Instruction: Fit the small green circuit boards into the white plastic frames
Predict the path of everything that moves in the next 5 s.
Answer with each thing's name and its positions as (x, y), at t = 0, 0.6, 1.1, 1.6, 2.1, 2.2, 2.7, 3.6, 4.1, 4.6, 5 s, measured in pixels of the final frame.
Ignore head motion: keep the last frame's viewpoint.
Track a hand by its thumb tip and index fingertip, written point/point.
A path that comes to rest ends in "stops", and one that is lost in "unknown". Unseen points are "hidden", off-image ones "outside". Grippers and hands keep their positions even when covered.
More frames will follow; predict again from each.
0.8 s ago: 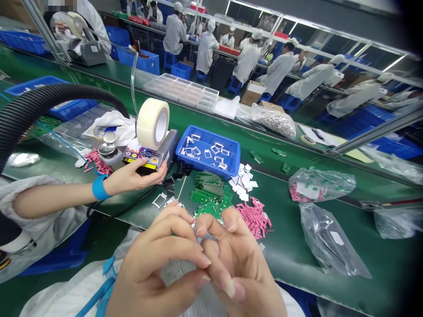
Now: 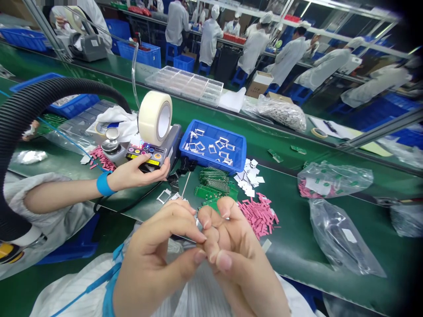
white plastic frame: hidden hidden hidden hidden hidden hidden (185, 209) (148, 233) (87, 244) (76, 262) (61, 289)
left hand: (207, 249)/(211, 244) (215, 270)/(218, 255) (212, 313)/(243, 249) (194, 267)/(223, 248) (162, 224)/(167, 227) (163, 221)/(168, 224) (181, 211)/(183, 209) (146, 227)/(156, 221) (79, 243)/(93, 233) (28, 250)/(51, 243) (42, 285)/(89, 262)
right hand: (215, 259)/(226, 220) (229, 291)/(233, 237) unknown

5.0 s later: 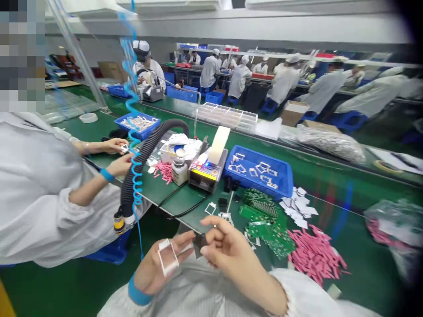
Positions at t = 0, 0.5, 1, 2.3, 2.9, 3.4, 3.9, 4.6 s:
white plastic frame: (168, 257) (252, 268) (276, 257) (266, 249) (257, 236) (250, 232) (250, 234) (265, 254)
dark glass LCD panel: (199, 244) (261, 250) (282, 239) (270, 235) (266, 228) (272, 230) (265, 227) (268, 234)
left hand: (162, 248)/(178, 245) (244, 266)/(263, 271) (273, 270)/(284, 255) (268, 258)/(275, 247) (253, 227)/(264, 234) (244, 222)/(262, 236) (240, 227)/(261, 237) (264, 267)/(275, 253)
right hand: (197, 251)/(198, 227) (255, 256)/(253, 229) (290, 232)/(288, 238) (276, 228)/(271, 234) (268, 254)/(268, 251) (265, 243)/(265, 221) (278, 240)/(269, 220) (271, 227)/(273, 234)

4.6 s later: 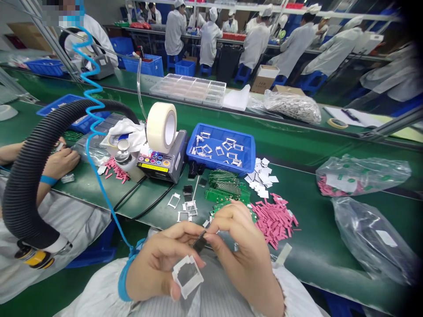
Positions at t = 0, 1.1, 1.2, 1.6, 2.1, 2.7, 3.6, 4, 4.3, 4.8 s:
white plastic frame: (188, 276) (176, 231) (179, 232) (184, 244) (188, 239) (189, 244) (174, 228) (167, 237) (165, 247) (169, 242)
dark glass LCD panel: (200, 241) (195, 224) (199, 227) (204, 238) (188, 241) (190, 245) (173, 228) (167, 237) (165, 247) (169, 242)
left hand: (177, 304)/(204, 267) (166, 216)/(187, 224) (169, 218)/(190, 227) (174, 226)/(199, 239) (178, 238)/(203, 234) (180, 241)/(206, 243) (159, 230)/(183, 217) (153, 238)/(179, 222) (149, 248)/(176, 231) (152, 241)/(176, 227)
right hand: (209, 228)/(209, 237) (222, 244)/(222, 254) (221, 239)/(221, 244) (209, 245)/(206, 221) (196, 245)/(194, 228) (198, 244)/(190, 233) unknown

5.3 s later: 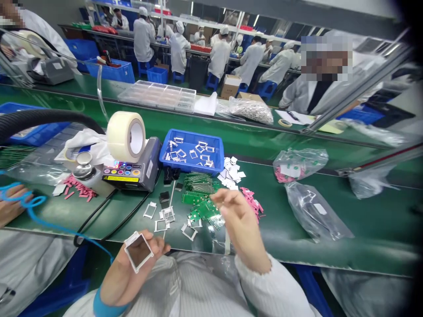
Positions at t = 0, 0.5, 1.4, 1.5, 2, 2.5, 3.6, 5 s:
white plastic frame: (139, 252) (158, 245) (155, 250) (152, 248) (159, 265) (143, 246) (129, 251) (161, 238)
dark glass LCD panel: (139, 252) (158, 245) (155, 251) (152, 249) (159, 265) (143, 248) (129, 251) hidden
small white backing sheet: hidden hidden (165, 224) (163, 225) (167, 239) (157, 226) (172, 222) (161, 237)
left hand: (120, 250)/(145, 235) (144, 247)/(165, 232) (140, 252)/(166, 234) (139, 247)/(164, 233) (149, 266)/(173, 254) (134, 245)/(158, 235) (119, 272)/(155, 223) (152, 231)/(168, 230)
right hand: (223, 202)/(228, 201) (236, 188)/(236, 189) (180, 226)/(163, 228) (179, 230)/(164, 229) (173, 231)/(160, 228) (198, 239)/(197, 246) (177, 234)/(174, 224) (233, 196)/(234, 199)

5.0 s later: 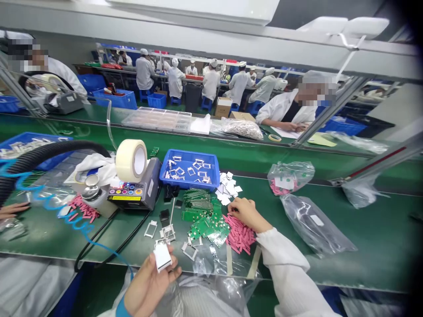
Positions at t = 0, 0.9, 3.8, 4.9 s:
white plastic frame: (163, 256) (156, 263) (131, 257) (161, 255)
dark glass LCD panel: hidden hidden (131, 257) (162, 257)
small white backing sheet: (163, 255) (156, 265) hidden hidden
left hand: (153, 249)/(169, 247) (149, 265)/(164, 254) (136, 253)/(138, 241) (154, 255)/(161, 239)
right hand: (231, 211)/(232, 214) (171, 257)/(168, 266) (150, 273)/(155, 277) (172, 241)/(173, 252)

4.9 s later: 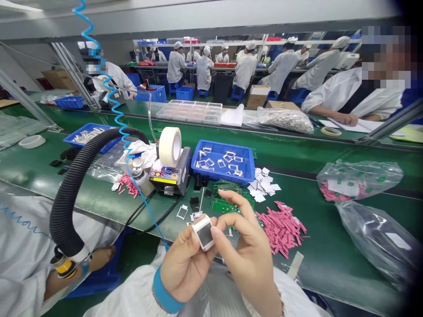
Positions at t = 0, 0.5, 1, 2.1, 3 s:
white plastic frame: (204, 233) (197, 229) (192, 223) (190, 239) hidden
dark glass LCD panel: (205, 235) (198, 230) (193, 224) hidden hidden
left hand: (198, 232)/(203, 219) (193, 229)/(194, 213) (189, 224)/(190, 212) (184, 230)/(194, 221) (180, 235)/(189, 220)
right hand: (214, 223)/(215, 233) (206, 223)/(206, 232) (203, 217)/(204, 210) (217, 207)/(215, 198) (201, 247)/(195, 248)

